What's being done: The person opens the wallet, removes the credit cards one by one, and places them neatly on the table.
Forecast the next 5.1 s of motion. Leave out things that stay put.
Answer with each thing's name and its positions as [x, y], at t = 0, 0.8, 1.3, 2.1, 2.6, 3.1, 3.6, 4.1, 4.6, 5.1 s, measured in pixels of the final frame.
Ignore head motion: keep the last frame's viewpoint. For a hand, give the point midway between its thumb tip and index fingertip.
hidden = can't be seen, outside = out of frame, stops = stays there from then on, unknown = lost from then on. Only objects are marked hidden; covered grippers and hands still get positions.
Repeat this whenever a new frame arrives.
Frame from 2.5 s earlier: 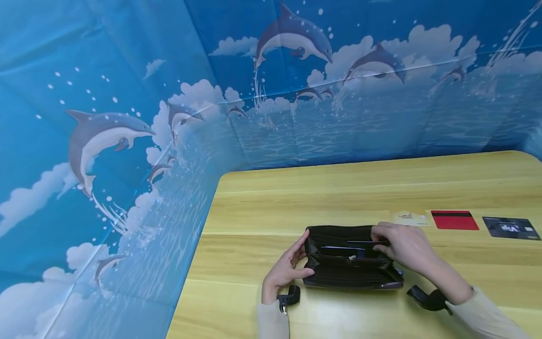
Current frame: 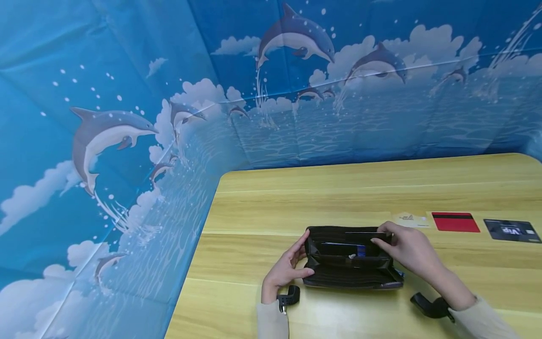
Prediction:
plain black card: [366, 234] [366, 234] [368, 238] [368, 239] [368, 236] [368, 237] [372, 229] [390, 220] [425, 216] [419, 235]
right hand: [384, 240] [386, 240] [389, 244] [390, 245] [390, 243] [387, 239] [391, 232] [413, 223] [446, 216] [439, 233]

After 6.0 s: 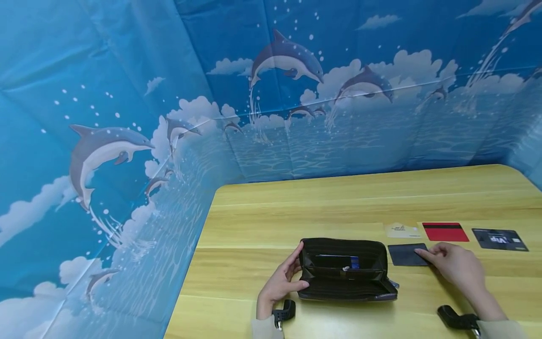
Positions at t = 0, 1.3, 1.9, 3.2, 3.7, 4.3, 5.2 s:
right hand: [434, 255] [435, 256] [438, 253] [440, 256] [440, 256] [419, 242] [350, 269]

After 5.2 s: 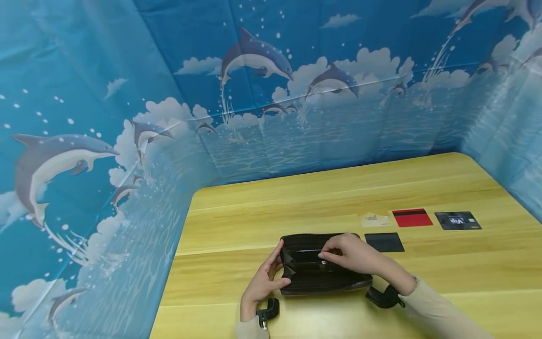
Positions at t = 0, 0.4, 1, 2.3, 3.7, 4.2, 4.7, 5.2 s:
plain black card: [311, 256] [312, 256] [313, 255] [317, 254] [315, 241] [316, 241] [322, 238] [323, 235]
right hand: [329, 258] [330, 258] [331, 255] [339, 254] [337, 246] [338, 238] [341, 232] [343, 229]

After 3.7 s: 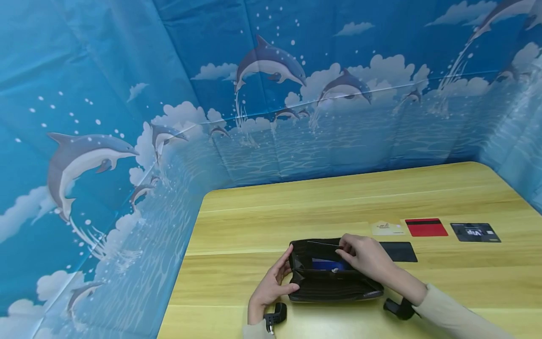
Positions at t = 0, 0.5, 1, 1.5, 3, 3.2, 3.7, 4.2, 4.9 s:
plain black card: [324, 246] [326, 246] [331, 243] [333, 240] [336, 242] [338, 241] [367, 226] [400, 224] [428, 244]
right hand: [347, 252] [349, 244] [352, 238] [353, 235] [357, 239] [360, 237] [391, 222] [426, 222] [450, 239]

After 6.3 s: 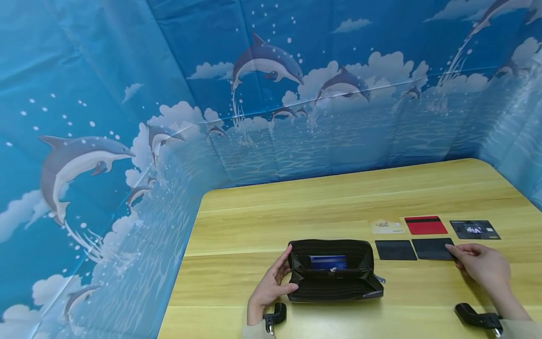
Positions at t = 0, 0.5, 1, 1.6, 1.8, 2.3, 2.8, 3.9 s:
right hand: [462, 248] [463, 249] [462, 248] [462, 249] [462, 248] [424, 231] [355, 247] [348, 258]

